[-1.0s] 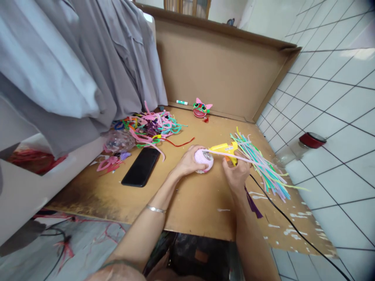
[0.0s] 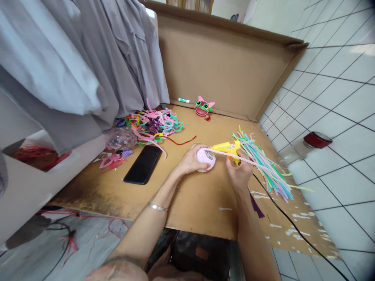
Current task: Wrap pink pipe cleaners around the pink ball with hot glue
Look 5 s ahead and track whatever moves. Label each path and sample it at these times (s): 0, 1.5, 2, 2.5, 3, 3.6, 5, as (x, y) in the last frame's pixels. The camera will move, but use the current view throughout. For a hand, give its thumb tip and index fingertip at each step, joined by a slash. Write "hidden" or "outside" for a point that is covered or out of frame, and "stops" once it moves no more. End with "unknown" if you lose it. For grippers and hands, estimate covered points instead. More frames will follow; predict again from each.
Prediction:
long pink pipe cleaner: (245, 159) (245, 165) (243, 165) (246, 168) (252, 183) (240, 159) (249, 158)
yellow hot glue gun: (228, 148) (234, 150) (227, 157) (229, 157) (237, 160) stops
right hand: (229, 157)/(234, 151) (232, 157)/(236, 155) (226, 161)/(231, 160) (228, 160)/(235, 160) (217, 159)/(215, 155) (218, 160)/(216, 161) (213, 164)/(211, 163)

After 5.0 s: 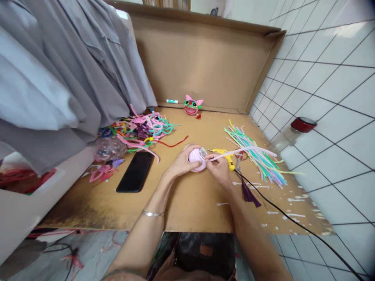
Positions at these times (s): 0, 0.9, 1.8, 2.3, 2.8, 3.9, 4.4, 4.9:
long pink pipe cleaner: (240, 151) (241, 152) (241, 154) (239, 154) (239, 175) (238, 177) (241, 171) (240, 171)
left hand: (199, 162)/(202, 150) (196, 154)/(201, 150) stops
right hand: (207, 161)/(204, 160) (206, 162)/(203, 161) (206, 162)/(203, 162) (205, 162)/(204, 160) (202, 170)/(205, 168) (202, 166)/(204, 153) (202, 163)/(203, 158) (204, 161)/(206, 163)

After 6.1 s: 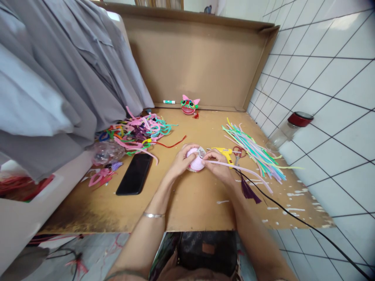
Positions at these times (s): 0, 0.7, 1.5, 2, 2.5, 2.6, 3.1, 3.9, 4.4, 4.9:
long pink pipe cleaner: (240, 168) (235, 175) (233, 180) (232, 184) (229, 189) (229, 188) (230, 188) (232, 190) stops
right hand: (202, 161)/(204, 161) (196, 166)/(201, 145) (193, 167)/(199, 147) (193, 168)/(198, 146) (191, 170)/(195, 150) (191, 170)/(195, 149) (191, 170)/(195, 151) stops

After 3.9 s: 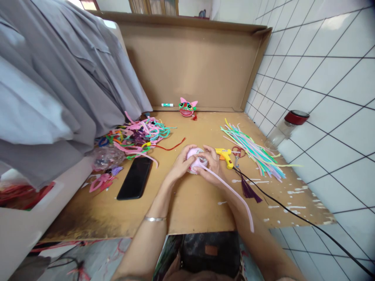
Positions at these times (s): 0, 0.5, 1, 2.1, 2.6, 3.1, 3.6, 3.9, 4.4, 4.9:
long pink pipe cleaner: (232, 190) (233, 190) (233, 189) (235, 186) (232, 191) (233, 189) (231, 188) (236, 187) (237, 179) (240, 170)
left hand: (195, 157)/(197, 148) (196, 157)/(197, 148) (196, 157)/(197, 148) (196, 157)/(197, 147) (196, 157)/(197, 147) (196, 157)/(196, 150) (196, 157)/(195, 151) (196, 158)/(196, 152) (195, 158)/(196, 156) (195, 157)/(197, 156)
right hand: (193, 169)/(196, 155) (191, 171)/(194, 153) (191, 171)/(193, 154) (192, 171)/(197, 150) (191, 171)/(195, 154) (192, 171)/(195, 154) (193, 169)/(197, 151) (194, 168)/(199, 151) (198, 166)/(202, 161) (200, 163)/(203, 164)

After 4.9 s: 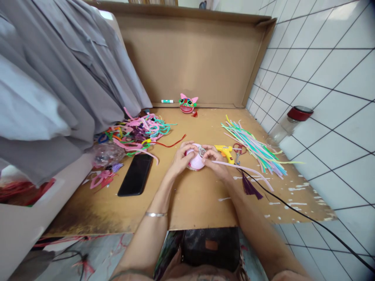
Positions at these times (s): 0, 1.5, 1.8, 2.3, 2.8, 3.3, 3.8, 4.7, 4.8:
long pink pipe cleaner: (241, 167) (242, 165) (241, 165) (238, 166) (234, 169) (224, 189) (218, 196) (216, 195) (220, 194)
left hand: (195, 154)/(198, 152) (203, 164)/(200, 151) (202, 161)/(201, 149) (206, 168)/(201, 147) (202, 163)/(200, 147) (200, 169)/(198, 149) stops
right hand: (201, 160)/(204, 160) (203, 159)/(207, 155) (203, 158)/(207, 154) (203, 157)/(206, 157) (200, 160)/(204, 156) (198, 161)/(201, 146) (196, 161)/(197, 150) stops

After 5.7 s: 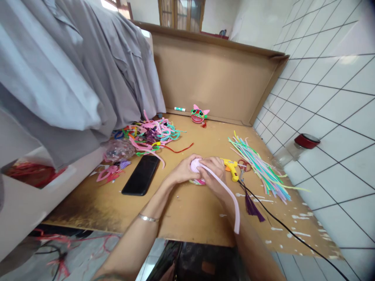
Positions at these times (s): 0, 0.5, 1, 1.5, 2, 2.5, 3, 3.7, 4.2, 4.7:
long pink pipe cleaner: (227, 189) (240, 150) (235, 137) (226, 139) (223, 146) (224, 146) (229, 154) (229, 150) (229, 153) (228, 153)
yellow hot glue gun: (231, 166) (231, 166) (231, 166) (224, 162) (228, 164) (228, 154) (223, 156) stops
right hand: (198, 167)/(196, 163) (204, 154)/(204, 156) (204, 153)/(205, 153) (230, 161)/(231, 160) (225, 169)/(235, 168) (227, 164)/(232, 157) (224, 164)/(227, 156) stops

